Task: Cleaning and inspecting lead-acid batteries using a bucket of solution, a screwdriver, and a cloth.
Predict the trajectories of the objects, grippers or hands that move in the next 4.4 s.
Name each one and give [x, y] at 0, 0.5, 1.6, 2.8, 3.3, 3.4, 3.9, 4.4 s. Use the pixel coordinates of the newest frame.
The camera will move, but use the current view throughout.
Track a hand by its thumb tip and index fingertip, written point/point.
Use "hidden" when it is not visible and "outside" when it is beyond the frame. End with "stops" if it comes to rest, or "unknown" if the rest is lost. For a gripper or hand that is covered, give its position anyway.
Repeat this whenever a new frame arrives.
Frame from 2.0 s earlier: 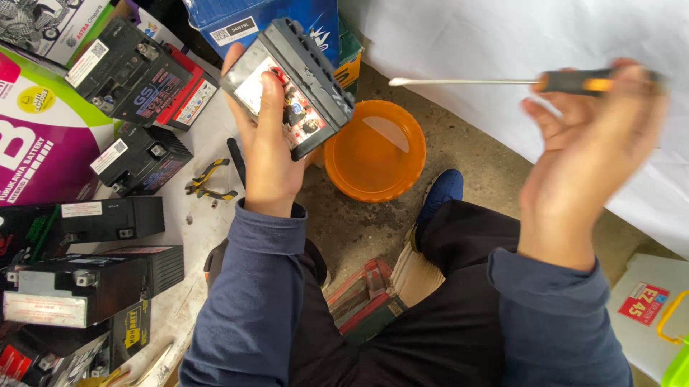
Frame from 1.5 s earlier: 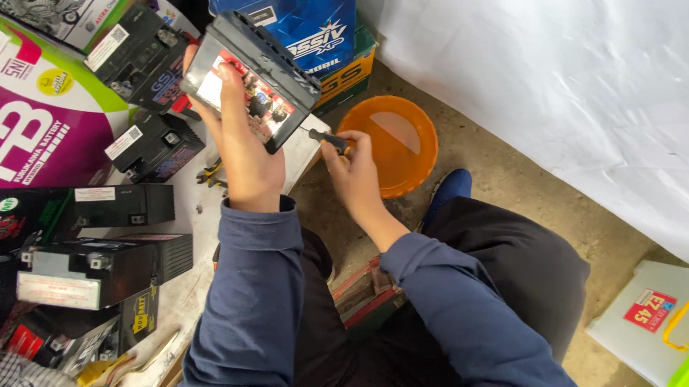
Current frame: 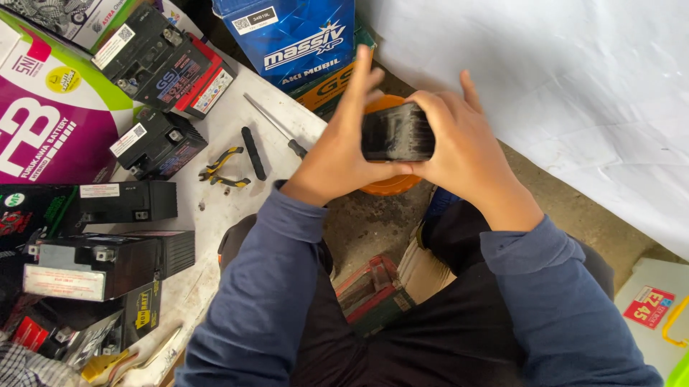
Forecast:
small black battery with red and white label: [396, 133] [397, 120] [355, 139] [281, 210] [289, 186] [288, 183] [293, 181] [311, 207]
black and white checkered cloth: [27, 368] [27, 368] [27, 368] [27, 368] [27, 368] outside outside [362, 189]
left hand: [408, 172]/[362, 53] [317, 123]/[302, 54] [373, 181]/[343, 105] [250, 223]/[262, 193] [264, 195]/[271, 173] [260, 191]/[271, 173] [267, 189]/[281, 172] [286, 187]/[324, 178]
right hand: [404, 169]/[410, 101] [390, 150]/[418, 93] [377, 163]/[347, 109] [449, 148]/[499, 116] outside outside outside [365, 204]/[354, 155]

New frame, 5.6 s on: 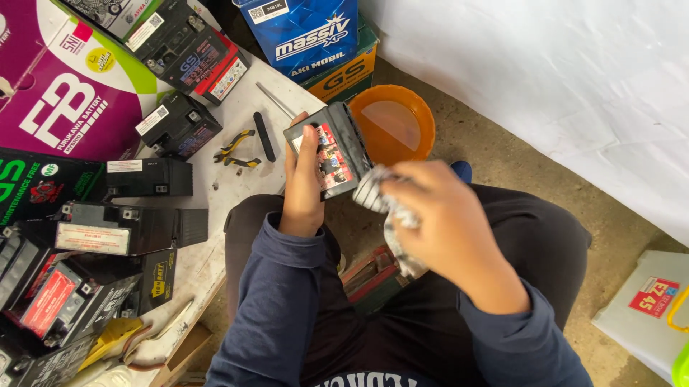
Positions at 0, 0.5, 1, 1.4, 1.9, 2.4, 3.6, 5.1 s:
small black battery with red and white label: [329, 152] [338, 163] [336, 162] [327, 155] [325, 155] [323, 154] [313, 150] [319, 153]
black and white checkered cloth: [390, 210] [379, 177] [408, 164] [382, 198] [400, 208] [445, 189] [392, 206] [390, 205]
left hand: [306, 133]/[310, 112] [313, 138]/[328, 112] [302, 136]/[326, 109] [293, 134]/[312, 103] [285, 134]/[311, 100] [276, 132]/[301, 101] [266, 136]/[302, 101] [275, 141]/[288, 110]
right hand: [400, 219]/[383, 187] [389, 202]/[374, 164] [418, 173]/[413, 125] [388, 207]/[372, 182] [409, 207]/[405, 197] [436, 160]/[448, 143] [398, 206]/[403, 183] [399, 186]/[407, 145]

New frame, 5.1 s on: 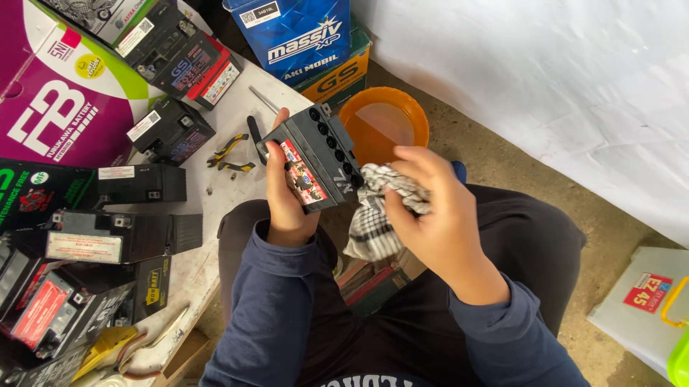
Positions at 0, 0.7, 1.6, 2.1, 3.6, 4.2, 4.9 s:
small black battery with red and white label: [312, 158] [320, 163] [319, 165] [326, 169] [308, 155] [313, 160] [295, 185]
black and white checkered cloth: [383, 210] [383, 185] [373, 183] [367, 147] [371, 180] [401, 158] [239, 133]
left hand: [268, 146]/[280, 115] [283, 143]/[298, 113] [282, 148]/[296, 117] [301, 147]/[314, 117] [264, 141]/[301, 131] [267, 150]/[299, 135] [236, 174]/[274, 158]
right hand: [392, 190]/[399, 149] [383, 150]/[378, 133] [384, 186]/[358, 170] [378, 171]/[356, 138] [390, 190]/[360, 178] [436, 139]/[431, 113] [281, 125]/[294, 104]

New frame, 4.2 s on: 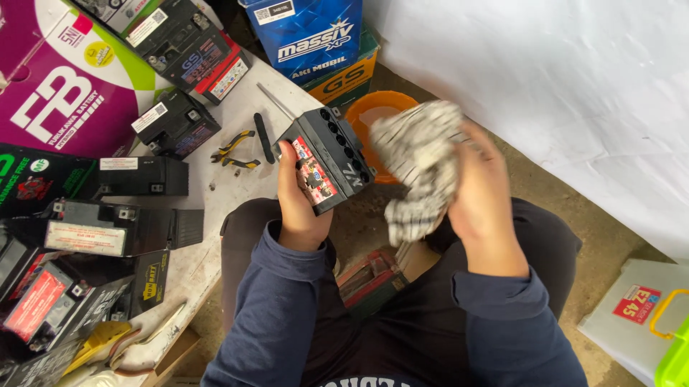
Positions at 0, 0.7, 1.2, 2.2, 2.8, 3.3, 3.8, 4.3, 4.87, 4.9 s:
small black battery with red and white label: [325, 160] [308, 184] [258, 191] [394, 95] [386, 113] [401, 114] [403, 136] [407, 101] [403, 104] [401, 105]
black and white checkered cloth: [420, 163] [265, 130] [122, 145] [125, 135] stops
left hand: [280, 148]/[312, 134] [249, 170]/[287, 157] [197, 182]/[228, 142] [406, 112]/[396, 68] [398, 112]/[369, 75] [404, 145]/[396, 65] [411, 174]/[418, 81] [375, 101]/[328, 34] [352, 66]/[385, 75] [352, 66]/[384, 76]
right hand: [451, 146]/[446, 119] [292, 123]/[305, 103] [195, 94]/[174, 100] [505, 88]/[538, 47] [475, 96]/[506, 51] [419, 152]/[430, 72] [402, 169]/[406, 109] [402, 140]/[432, 79] [396, 143]/[429, 84] [395, 144]/[429, 85]

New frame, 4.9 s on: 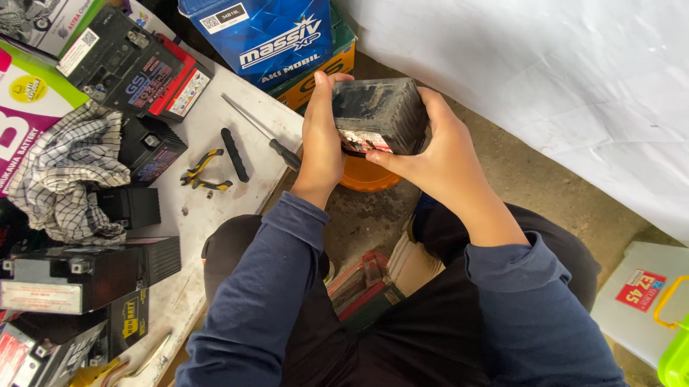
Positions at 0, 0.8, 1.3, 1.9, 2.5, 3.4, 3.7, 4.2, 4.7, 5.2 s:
small black battery with red and white label: [378, 116] [393, 123] [398, 130] [381, 110] [387, 111] [389, 121] [418, 108] [432, 107] [435, 88] [428, 88]
left hand: [315, 78]/[356, 81] [335, 77]/[368, 77] [348, 82]/[378, 85] [327, 76]/[357, 76] [324, 78]/[368, 79] [272, 52]/[325, 38] [237, 43]/[289, 25] [219, 35]/[275, 27] [265, 28]/[306, 25] [254, 25]/[294, 27]
right hand: [374, 162]/[407, 91] [629, 52]/outside [523, 51]/[495, 8] [399, 102]/[418, 48] [365, 108]/[424, 47] [367, 149]/[438, 63] [398, 125]/[476, 49] [399, 135]/[488, 50] [453, 62]/[483, 34] [482, 40]/[466, 46]

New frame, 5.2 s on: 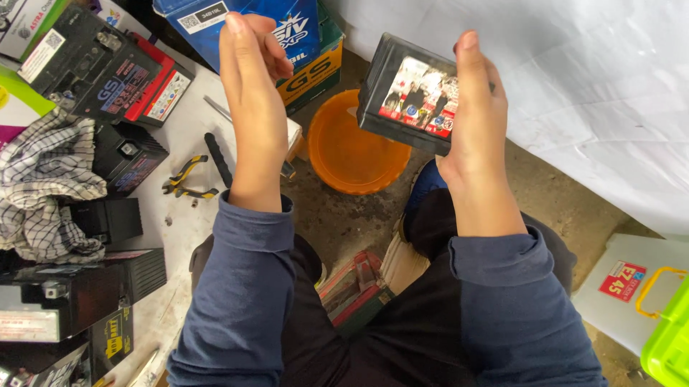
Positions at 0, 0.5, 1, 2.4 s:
small black battery with red and white label: [418, 95] [446, 79] [450, 80] [390, 155]
left hand: [232, 31]/[276, 31] [264, 32]/[297, 33] [265, 31]/[296, 32] [381, 188]/[389, 122]
right hand: [474, 48]/[456, 50] [521, 38]/[457, 43] [527, 42]/[467, 42] [430, 22]/outside

